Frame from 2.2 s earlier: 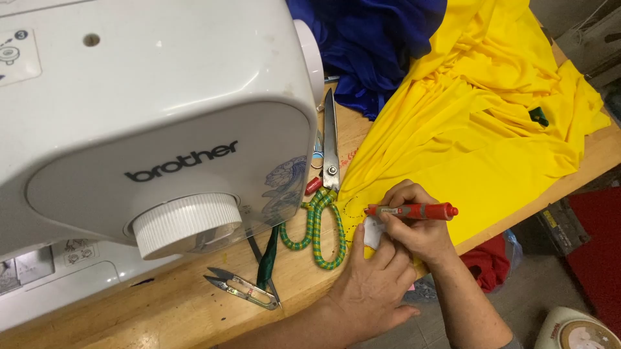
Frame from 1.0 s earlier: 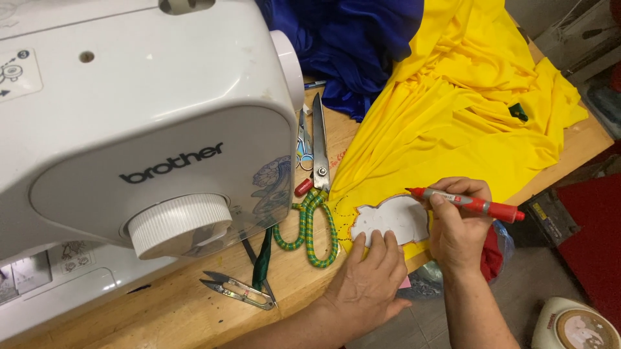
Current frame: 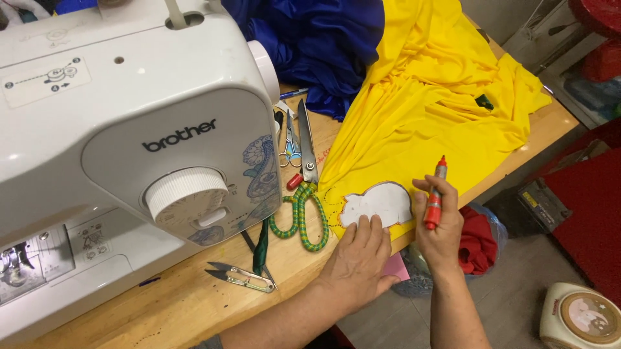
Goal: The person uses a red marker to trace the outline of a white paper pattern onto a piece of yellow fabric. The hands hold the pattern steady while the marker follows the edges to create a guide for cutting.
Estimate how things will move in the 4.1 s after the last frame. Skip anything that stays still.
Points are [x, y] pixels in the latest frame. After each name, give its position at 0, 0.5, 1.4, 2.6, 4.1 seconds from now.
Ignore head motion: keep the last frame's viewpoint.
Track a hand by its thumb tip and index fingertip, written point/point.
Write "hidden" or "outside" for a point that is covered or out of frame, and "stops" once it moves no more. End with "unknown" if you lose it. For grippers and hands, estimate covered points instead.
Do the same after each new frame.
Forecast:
red marker: [437, 192] [429, 173] [438, 174] [429, 182] [438, 164]
left hand: [398, 279]/[386, 228] [396, 279]/[385, 229] [393, 259]/[387, 223] [357, 254]/[382, 215] [359, 253]/[382, 218]
right hand: [416, 195]/[426, 180] [404, 182]/[419, 162] [414, 181]/[428, 164] [411, 187]/[419, 173] [415, 169]/[429, 154]

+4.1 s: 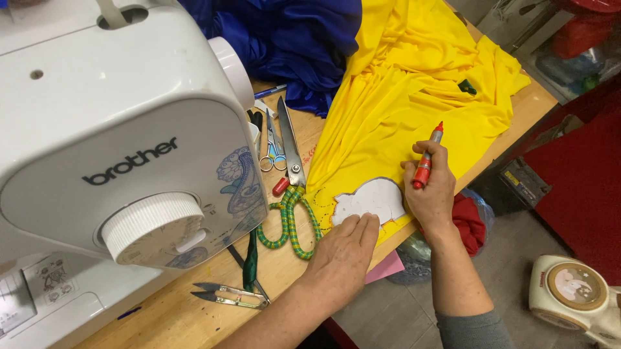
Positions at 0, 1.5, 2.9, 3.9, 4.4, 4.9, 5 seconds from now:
red marker: [428, 156] [439, 146] [419, 165] stops
right hand: [405, 163]/[419, 146] [413, 155]/[430, 137] [394, 186]/[406, 159] stops

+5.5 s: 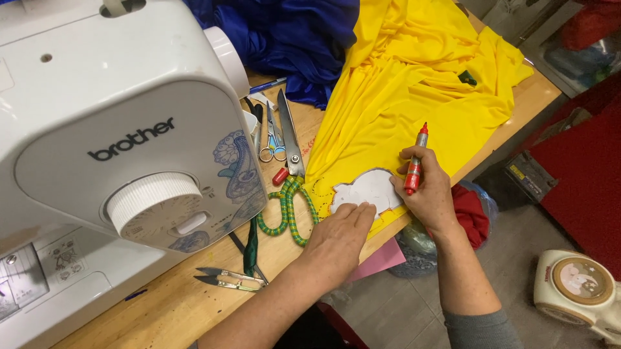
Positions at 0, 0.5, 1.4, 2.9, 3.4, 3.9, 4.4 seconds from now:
red marker: [417, 159] [423, 158] [430, 172] [465, 183] [467, 189] [481, 192] [456, 197]
white pig-shaped paper pattern: [368, 192] [368, 192] [368, 193] [375, 195] [373, 196] [409, 253] [295, 301]
left hand: [339, 246]/[372, 207] [347, 236]/[373, 213] [355, 239]/[374, 209] [358, 207]/[364, 187] [354, 209]/[345, 193] [395, 252]/[369, 268] [269, 309]/[269, 307]
right hand: [391, 179]/[402, 156] [397, 179]/[411, 148] [413, 174]/[416, 158] [453, 178]/[460, 161] [456, 184]/[461, 168] [469, 186]/[474, 172] [443, 194]/[448, 175]

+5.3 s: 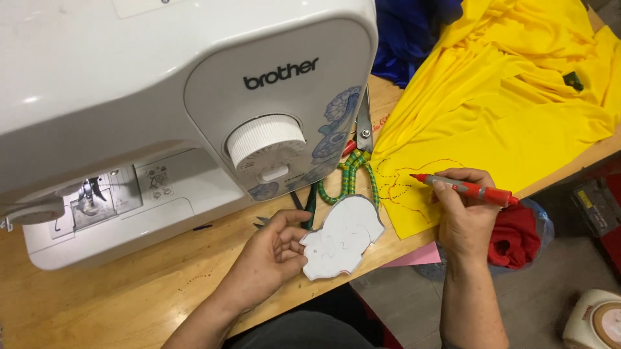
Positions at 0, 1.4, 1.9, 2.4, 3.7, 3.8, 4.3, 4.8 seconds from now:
red marker: [463, 189] [529, 183] [511, 172] [505, 174] [499, 170] stops
white pig-shaped paper pattern: [342, 238] [451, 192] [440, 184] stops
left hand: [306, 262]/[311, 222] [394, 213]/[403, 193] [407, 234]/[411, 206] [413, 240]/[407, 201] [422, 235]/[407, 204] [422, 233]/[407, 205] [417, 231]/[407, 205] [419, 224]/[408, 208]
right hand: [438, 180]/[451, 175] [484, 183]/[516, 167] [470, 174]/[499, 157] [465, 174]/[493, 159] [460, 175]/[490, 155] stops

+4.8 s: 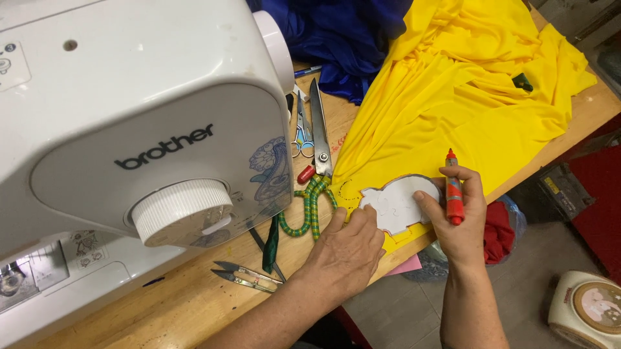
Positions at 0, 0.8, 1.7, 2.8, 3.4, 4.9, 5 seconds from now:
red marker: [453, 187] [418, 189] [421, 206] [418, 203] [447, 209] [440, 267] [451, 288]
white pig-shaped paper pattern: [400, 205] [372, 233] [374, 218] [370, 212] [402, 201] [411, 238] [410, 272]
left hand: [384, 250]/[373, 232] [368, 264]/[384, 245] [376, 257]/[374, 236] [375, 259]/[372, 237] [373, 257]/[371, 224] [368, 267]/[371, 237] [373, 275]/[367, 223]
right hand: [418, 194]/[443, 173] [401, 191]/[394, 173] [389, 201]/[399, 198] [385, 201]/[391, 201] [414, 196]/[419, 176] [421, 266]/[448, 238] [445, 297]/[454, 264]

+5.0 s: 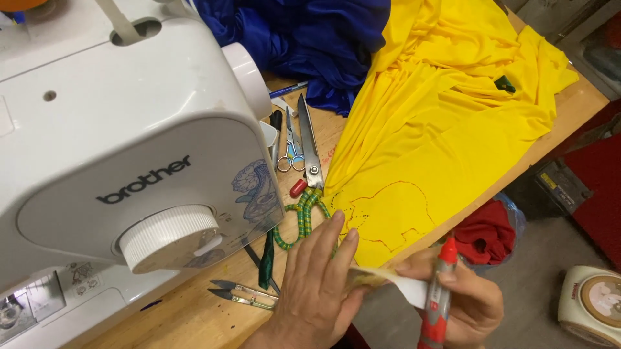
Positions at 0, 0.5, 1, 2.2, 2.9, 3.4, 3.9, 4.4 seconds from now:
red marker: [440, 296] [433, 220] [413, 215] stops
white pig-shaped paper pattern: [396, 283] [280, 303] [230, 299] stops
left hand: [366, 286]/[354, 235] [273, 309]/[267, 294] [316, 296]/[304, 269] [377, 270]/[363, 221] stops
right hand: [435, 305]/[441, 271] [410, 209]/[395, 207] [381, 212]/[392, 207] [379, 210]/[390, 209] [376, 211]/[386, 208] [376, 211]/[387, 206] stops

